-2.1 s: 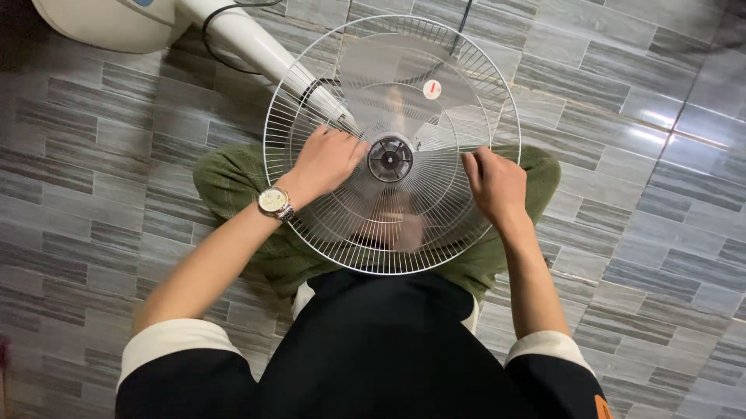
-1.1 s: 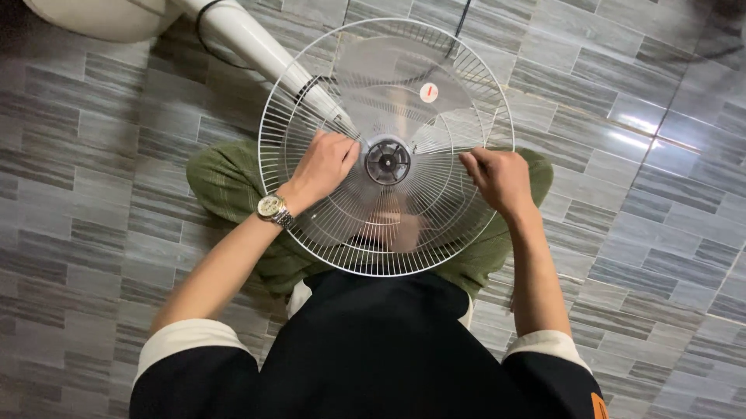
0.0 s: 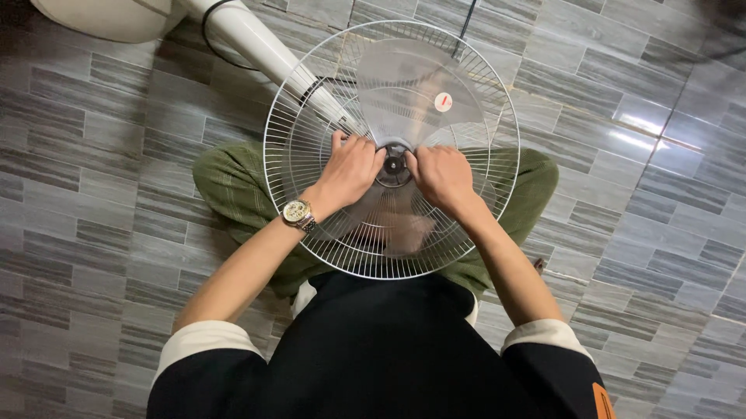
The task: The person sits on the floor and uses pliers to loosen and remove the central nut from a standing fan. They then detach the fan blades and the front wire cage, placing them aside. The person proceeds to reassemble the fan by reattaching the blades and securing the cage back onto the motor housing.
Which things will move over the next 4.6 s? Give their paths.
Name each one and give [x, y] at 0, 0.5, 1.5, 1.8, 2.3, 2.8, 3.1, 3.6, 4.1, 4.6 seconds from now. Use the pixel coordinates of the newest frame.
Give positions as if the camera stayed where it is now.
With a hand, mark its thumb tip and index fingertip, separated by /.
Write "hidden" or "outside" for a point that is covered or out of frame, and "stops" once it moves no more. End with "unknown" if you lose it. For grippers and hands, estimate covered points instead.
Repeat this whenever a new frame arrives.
left hand: [386, 153]/[371, 157] [396, 165]/[369, 162] stops
right hand: [406, 156]/[426, 168] [403, 162]/[426, 169] [398, 170]/[426, 167] [397, 171]/[425, 168] [398, 171]/[423, 167] [398, 172]/[425, 168] [401, 171]/[426, 168] [402, 171]/[430, 169] [404, 171]/[430, 165] [408, 163]/[429, 165]

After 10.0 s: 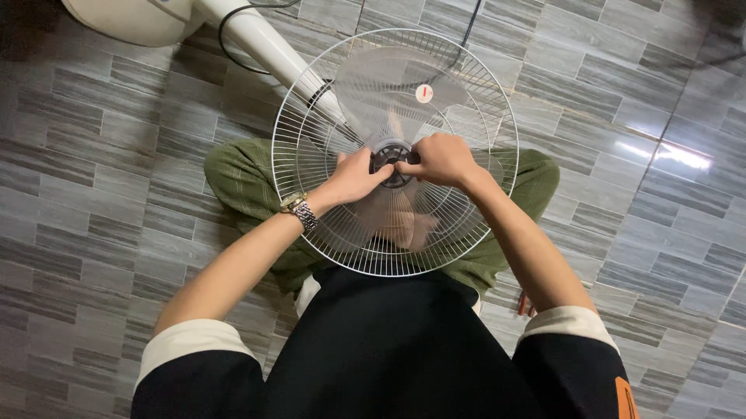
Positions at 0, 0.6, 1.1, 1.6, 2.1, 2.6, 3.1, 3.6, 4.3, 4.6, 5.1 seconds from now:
translucent plastic fan blade: [394, 164] [393, 164] [395, 165] [392, 167] [394, 173] [390, 187] [390, 189] [384, 183] stops
left hand: [393, 165]/[374, 170] [394, 165]/[373, 171] [394, 166]/[374, 170] [382, 164]/[368, 169] [361, 157]/[350, 126] [364, 198]/[406, 160] [386, 188]/[412, 169] [387, 164]/[415, 155] stops
right hand: [398, 168]/[423, 170] [398, 168]/[423, 169] [397, 167]/[422, 172] [397, 169]/[421, 169] [380, 201]/[388, 143] [365, 201]/[384, 144] [367, 202]/[376, 157] [376, 210]/[376, 163] [373, 207]/[367, 168] stops

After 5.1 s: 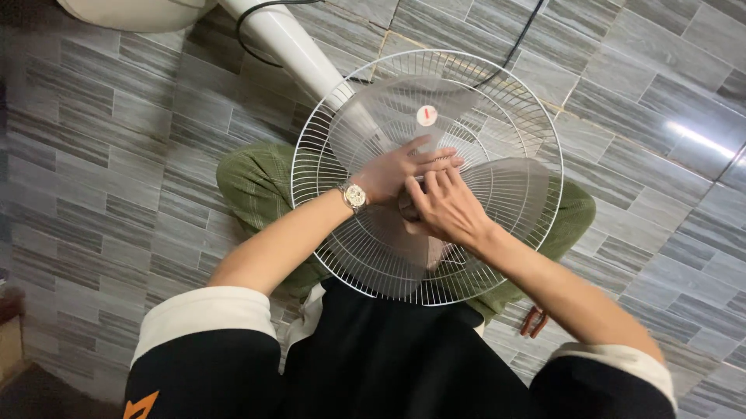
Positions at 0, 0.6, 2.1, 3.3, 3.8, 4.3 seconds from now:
translucent plastic fan blade: [422, 196] [423, 197] [427, 189] [428, 190] [438, 181] [451, 159]
left hand: [428, 175]/[454, 171] [422, 178]/[457, 169] [434, 169]/[454, 152] [432, 170]/[453, 155] [423, 176]/[433, 159] [346, 132]/[320, 108]
right hand: [404, 220]/[411, 174] [403, 218]/[412, 179] [412, 203]/[421, 167] [412, 208]/[419, 172] [431, 206]/[430, 160] [448, 187]/[451, 144]

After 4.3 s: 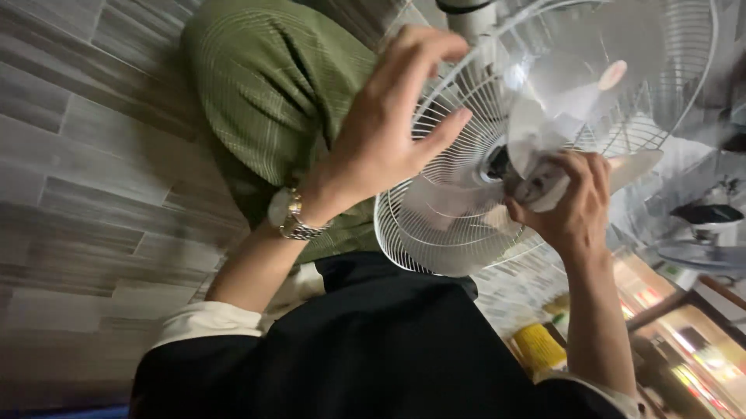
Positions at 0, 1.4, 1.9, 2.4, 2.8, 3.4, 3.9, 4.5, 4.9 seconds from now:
translucent plastic fan blade: [542, 175] [595, 164] [593, 161] [564, 173] [554, 180] [545, 174] stops
red-handled pliers: [486, 290] [486, 290] [486, 290] [486, 290] [486, 290] [486, 290] [460, 271] [468, 285] [521, 315]
left hand: [468, 105]/[464, 47] [457, 133]/[454, 77] [456, 136]/[457, 74] [451, 112]/[456, 69] [450, 104]/[464, 64] [457, 149]/[469, 125] [493, 166]/[487, 151] [496, 166]/[489, 166] [501, 169]/[488, 168]
right hand: [505, 190]/[555, 155] [517, 184]/[567, 149] [512, 187]/[566, 151] [517, 193]/[577, 157] [521, 188]/[582, 157] [600, 248]/[620, 248] [430, 262]/[451, 269] [451, 279]/[449, 279] [494, 323]/[503, 291]

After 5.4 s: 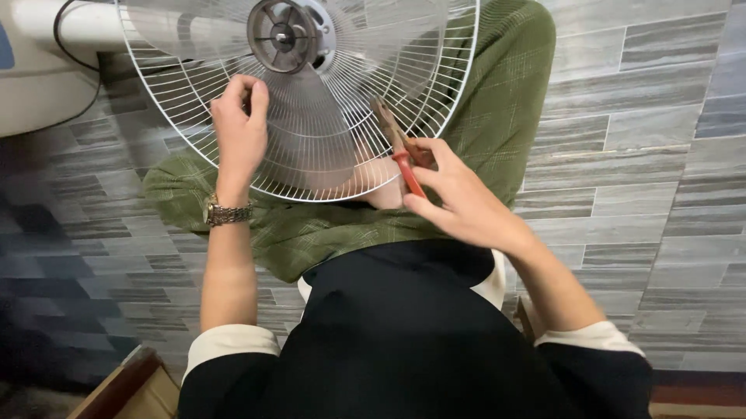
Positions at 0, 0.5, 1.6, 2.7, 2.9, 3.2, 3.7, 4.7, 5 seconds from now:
red-handled pliers: [397, 149] [377, 115] [352, 105] [363, 71] [364, 68] [366, 67] [347, 82] [346, 67] [349, 63]
left hand: [261, 86]/[268, 92] [254, 109]/[250, 102] [250, 125]/[248, 130] [238, 126]/[242, 135] [242, 127]/[246, 137] [240, 122]/[242, 130] [212, 117]/[214, 120] [202, 100]/[205, 105] [198, 101]/[201, 103]
right hand: [405, 204]/[403, 192] [380, 159]/[391, 162] [363, 134]/[346, 98] [363, 105]/[336, 81] [358, 105]/[336, 79] [366, 103]/[342, 74] [364, 123]/[354, 89] [352, 112]/[356, 73] [356, 103]/[356, 65]

